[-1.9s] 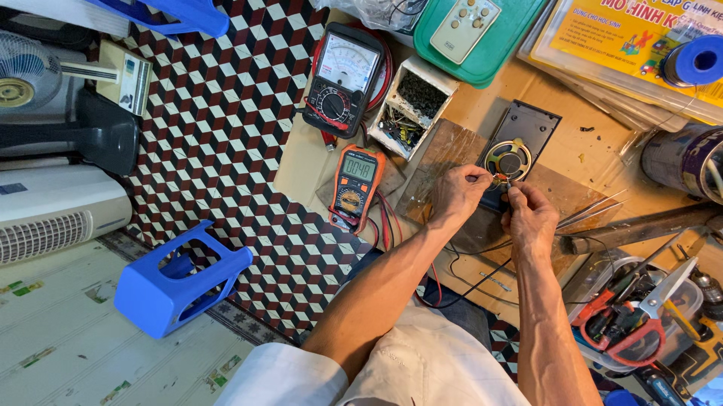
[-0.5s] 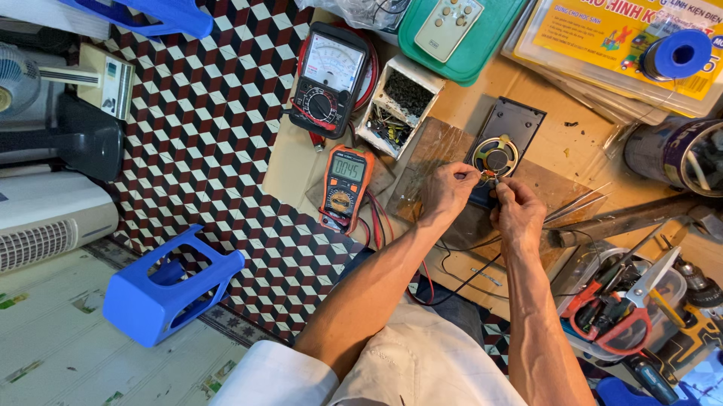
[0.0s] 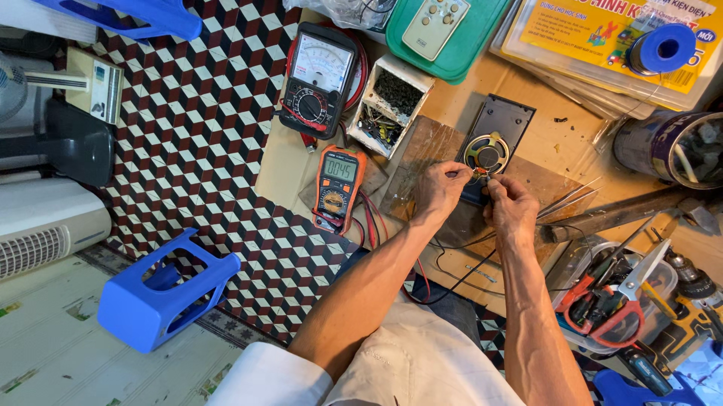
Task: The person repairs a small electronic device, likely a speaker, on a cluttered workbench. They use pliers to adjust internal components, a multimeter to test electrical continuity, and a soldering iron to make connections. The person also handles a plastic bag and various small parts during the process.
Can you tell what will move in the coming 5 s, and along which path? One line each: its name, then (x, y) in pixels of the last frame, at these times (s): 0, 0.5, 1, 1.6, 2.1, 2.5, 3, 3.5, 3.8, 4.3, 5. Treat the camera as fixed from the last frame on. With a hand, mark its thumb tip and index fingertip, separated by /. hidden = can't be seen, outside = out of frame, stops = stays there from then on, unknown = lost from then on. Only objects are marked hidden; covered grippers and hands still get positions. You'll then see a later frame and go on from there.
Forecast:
black plastic panel with mounted speaker: (493, 147) (493, 147) (493, 147) (493, 147) (493, 147) (509, 182) (557, 216) outside outside outside outside
red multimeter probe: (460, 174) (459, 175) (467, 176) (465, 176) (452, 183) (427, 228) stops
black multimeter probe: (490, 183) (490, 183) (494, 186) (493, 186) (504, 199) (523, 220) stops
left hand: (470, 170)/(467, 170) (471, 172)/(467, 171) (473, 174)/(468, 174) (472, 175)/(467, 174) (462, 182)/(459, 182) (489, 190)/(499, 162) (528, 200)/(535, 177) outside outside outside (647, 247)/(638, 218)
right hand: (493, 181)/(489, 178) (492, 182)/(488, 180) (494, 184)/(491, 183) (492, 184)/(489, 181) (509, 194)/(501, 192) (553, 302)/(588, 297) (581, 379)/(599, 368) outside outside outside outside

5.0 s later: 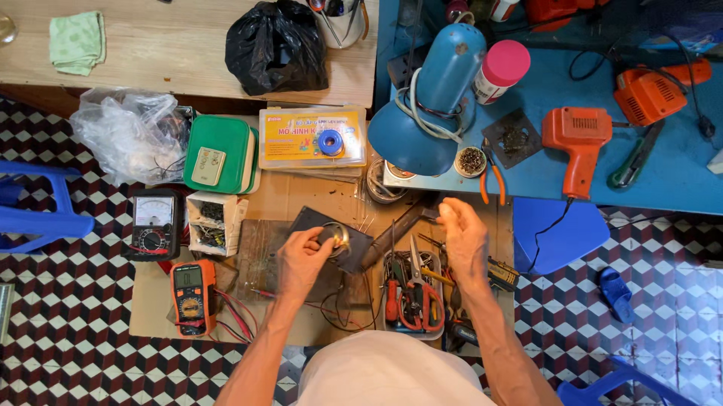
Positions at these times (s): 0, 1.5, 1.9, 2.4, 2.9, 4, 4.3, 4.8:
black plastic panel with mounted speaker: (332, 239) (293, 244) stops
small round metal speaker: (400, 170) (406, 185) (407, 183) stops
left hand: (329, 243)/(320, 230) (390, 175)/(385, 156) (396, 172)/(387, 152) (396, 170)/(388, 154) (395, 171)/(387, 156) (387, 167)/(385, 157) stops
right hand: (442, 206)/(442, 198) (393, 176)/(405, 166) (397, 173)/(410, 162) (396, 175)/(410, 155) (392, 176)/(407, 154) stops

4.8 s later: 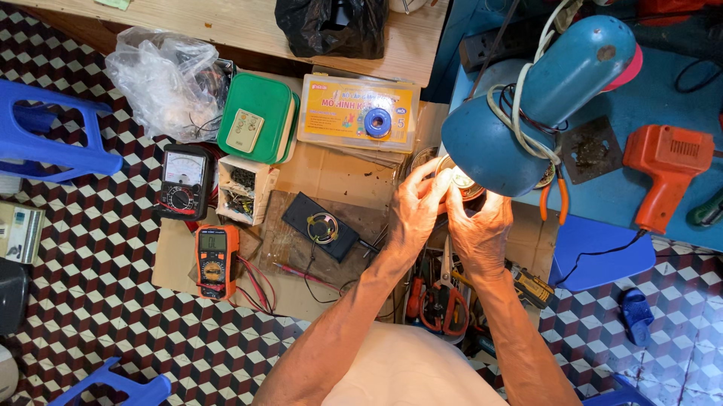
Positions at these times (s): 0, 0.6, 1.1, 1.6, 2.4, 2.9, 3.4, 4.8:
small round metal speaker: (462, 180) (454, 174) (450, 171) (449, 170) (440, 178) (429, 187) (418, 194) (469, 182)
left hand: (444, 174)/(446, 160) (435, 175)/(439, 158) (435, 182)/(435, 163) (436, 190)/(437, 170) (416, 177)/(417, 161) (414, 179)/(433, 179) (395, 180)/(425, 174) (396, 219)/(400, 212)
right hand: (449, 186)/(476, 170) (448, 189)/(477, 168) (447, 192)/(464, 169) (448, 192)/(460, 167) (444, 197)/(455, 174) (435, 203)/(444, 180) (424, 215)/(442, 190) (468, 187)/(485, 173)

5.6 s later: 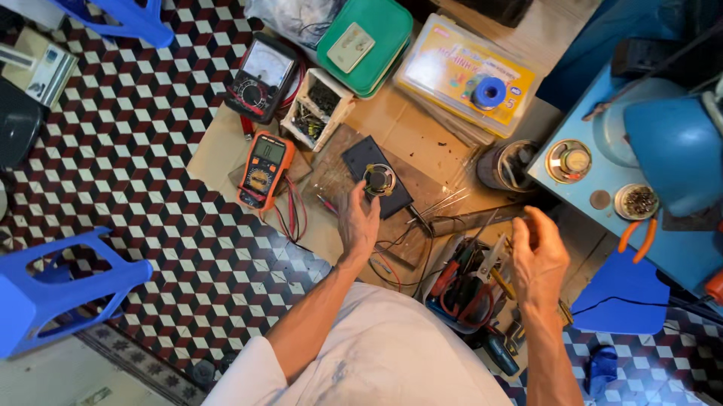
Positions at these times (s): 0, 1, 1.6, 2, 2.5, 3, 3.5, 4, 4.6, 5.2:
black plastic panel with mounted speaker: (377, 178) (391, 211) (385, 222) (370, 209) (365, 203) (412, 208) (427, 207) (435, 196) (464, 205) (464, 209)
knife with orange handle: hidden hidden hidden hidden hidden hidden hidden (498, 277) (484, 278) (461, 271)
left hand: (379, 202)/(365, 185) (393, 234)/(386, 208) (413, 239)/(429, 207) (421, 239)/(391, 197) (402, 216)/(381, 188) (401, 197)/(451, 194) (406, 189)/(459, 190) (409, 169)/(467, 193) (453, 164)/(490, 208) (459, 167)/(490, 209)
right hand: (518, 224)/(529, 213) (425, 248)/(420, 231) (438, 276)/(403, 276) (483, 302)/(500, 297) (465, 313)/(470, 298) (469, 264)/(469, 265) (491, 247)/(480, 255) (506, 274)/(499, 272) (477, 296)/(472, 282) (466, 287)/(460, 272)

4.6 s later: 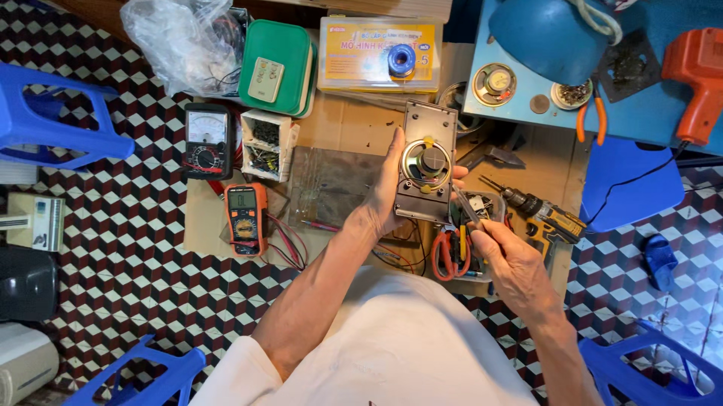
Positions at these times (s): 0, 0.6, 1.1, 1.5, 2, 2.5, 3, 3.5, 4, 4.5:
black plastic panel with mounted speaker: (427, 162) (428, 165) (427, 160) (415, 155) (417, 157) (412, 152) (411, 156) (397, 162) (426, 172) (443, 205)
knife with orange handle: (474, 220) (455, 226) (454, 225) (446, 224) (450, 223) (441, 226) (446, 222) (434, 255) (453, 248) (481, 252)
left hand: (394, 130)/(451, 154) (400, 130)/(452, 154) (399, 132)/(448, 155) (388, 142)/(444, 157) (393, 141)/(447, 159) (396, 148)/(437, 149) (411, 145)/(434, 145) (385, 147)/(397, 124) (360, 139)/(402, 121) (440, 237)/(448, 166)
right hand: (473, 239)/(467, 229) (459, 235)/(452, 225) (458, 231)/(454, 223) (451, 229)/(444, 235) (456, 231)/(451, 229) (449, 227)/(440, 247) (449, 223)/(439, 246) (450, 222)/(426, 228) (472, 221)/(461, 227) (491, 234)/(482, 234)

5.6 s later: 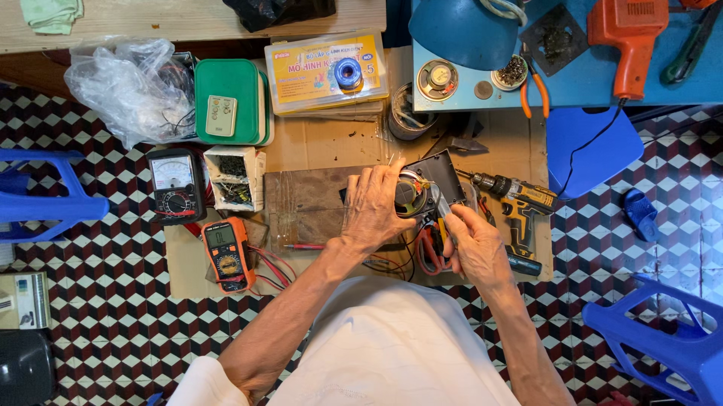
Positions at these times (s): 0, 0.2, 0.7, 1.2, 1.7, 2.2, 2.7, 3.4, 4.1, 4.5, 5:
black plastic panel with mounted speaker: (407, 192) (404, 194) (385, 176) (323, 224) (325, 227) (341, 202) (340, 203) (354, 208) stops
knife with orange handle: (450, 219) (448, 220) (458, 208) (478, 201) stops
red-handled scissors: (430, 244) (430, 244) (430, 244) (430, 244) (435, 229) (440, 257) (431, 270) (375, 270) (380, 281) (374, 271) (373, 273)
left hand: (412, 223)/(402, 158) (414, 222)/(402, 159) (393, 205)/(373, 149) (339, 245)/(314, 201) (337, 251)/(315, 206) (353, 226)/(330, 174) (355, 227)/(329, 170) (366, 238)/(341, 175) stops
right hand: (450, 218)/(444, 211) (449, 216)/(441, 212) (459, 215)/(448, 229) (451, 237)/(463, 226) (430, 254)/(453, 226) (442, 265)/(473, 258) (436, 278)/(462, 294) (385, 280)/(418, 279) (390, 285)/(414, 285) (385, 282)/(419, 281) (385, 283)/(417, 274)

